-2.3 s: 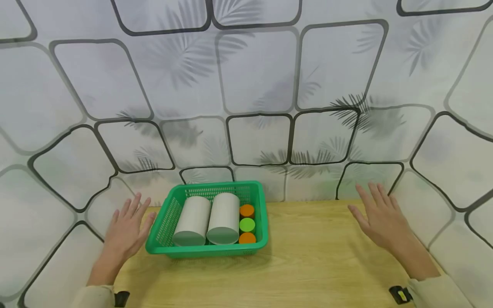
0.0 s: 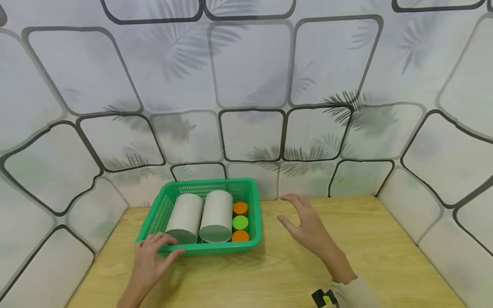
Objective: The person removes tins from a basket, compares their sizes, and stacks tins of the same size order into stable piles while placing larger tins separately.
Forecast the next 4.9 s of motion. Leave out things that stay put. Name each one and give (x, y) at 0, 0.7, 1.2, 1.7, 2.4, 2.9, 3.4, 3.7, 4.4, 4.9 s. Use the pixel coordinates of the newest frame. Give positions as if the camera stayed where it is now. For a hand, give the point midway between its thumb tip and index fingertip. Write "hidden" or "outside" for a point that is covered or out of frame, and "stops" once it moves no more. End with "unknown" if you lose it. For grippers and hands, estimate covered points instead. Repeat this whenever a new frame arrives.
small orange tin: (240, 237) (240, 237) (240, 237) (240, 237) (234, 236) (233, 233) (237, 226) (244, 219) (259, 208) (276, 204)
right hand: (280, 207) (248, 219) (238, 227) (238, 236) (234, 236) (231, 236) (236, 227) (240, 222) (255, 210) (271, 204)

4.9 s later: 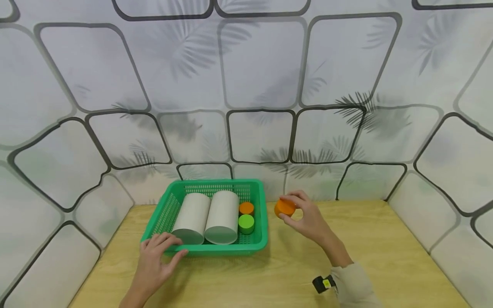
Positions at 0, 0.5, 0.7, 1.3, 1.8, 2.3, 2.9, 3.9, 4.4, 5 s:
small orange tin: (285, 208) (295, 207) (299, 208) (305, 212) (302, 213) stops
right hand: (279, 207) (290, 205) (294, 206) (300, 210) (298, 212) (296, 213) (299, 209) (267, 208) (249, 213) (241, 222)

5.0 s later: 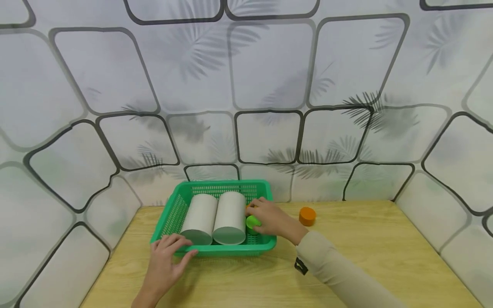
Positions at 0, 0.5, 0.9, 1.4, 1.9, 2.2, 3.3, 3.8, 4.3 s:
small green tin: (252, 223) (250, 224) (250, 228) (250, 229) (248, 224) (249, 222) (282, 213) (295, 208) (306, 205)
right hand: (249, 223) (245, 225) (247, 227) (249, 229) (247, 222) (247, 222) (275, 212) (291, 208) (301, 202)

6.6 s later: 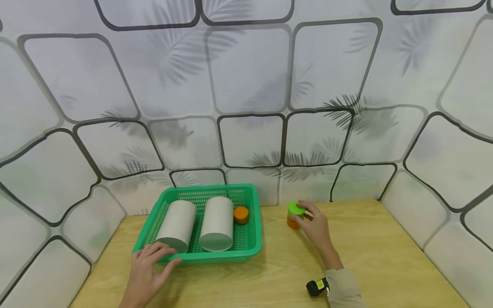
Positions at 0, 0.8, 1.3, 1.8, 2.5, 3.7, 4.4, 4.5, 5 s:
right hand: (294, 210) (294, 211) (294, 209) (281, 209) (251, 214) (234, 212) stops

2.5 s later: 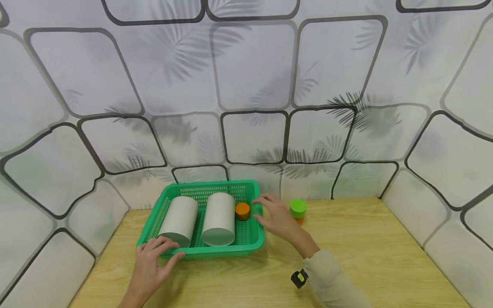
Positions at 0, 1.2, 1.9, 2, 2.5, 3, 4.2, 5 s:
small orange tin: (242, 210) (239, 210) (237, 215) (238, 215) (238, 210) (238, 204) (258, 202) (289, 196)
right hand: (253, 210) (236, 209) (236, 213) (236, 214) (237, 212) (234, 206) (252, 202) (286, 196)

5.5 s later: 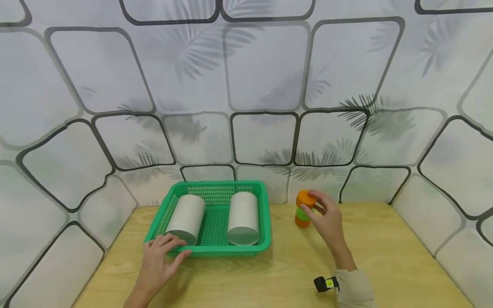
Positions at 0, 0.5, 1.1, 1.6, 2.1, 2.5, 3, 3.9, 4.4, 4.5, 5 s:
right hand: (305, 200) (305, 202) (306, 203) (306, 203) (308, 197) (291, 203) (262, 205) (238, 199) (233, 199) stops

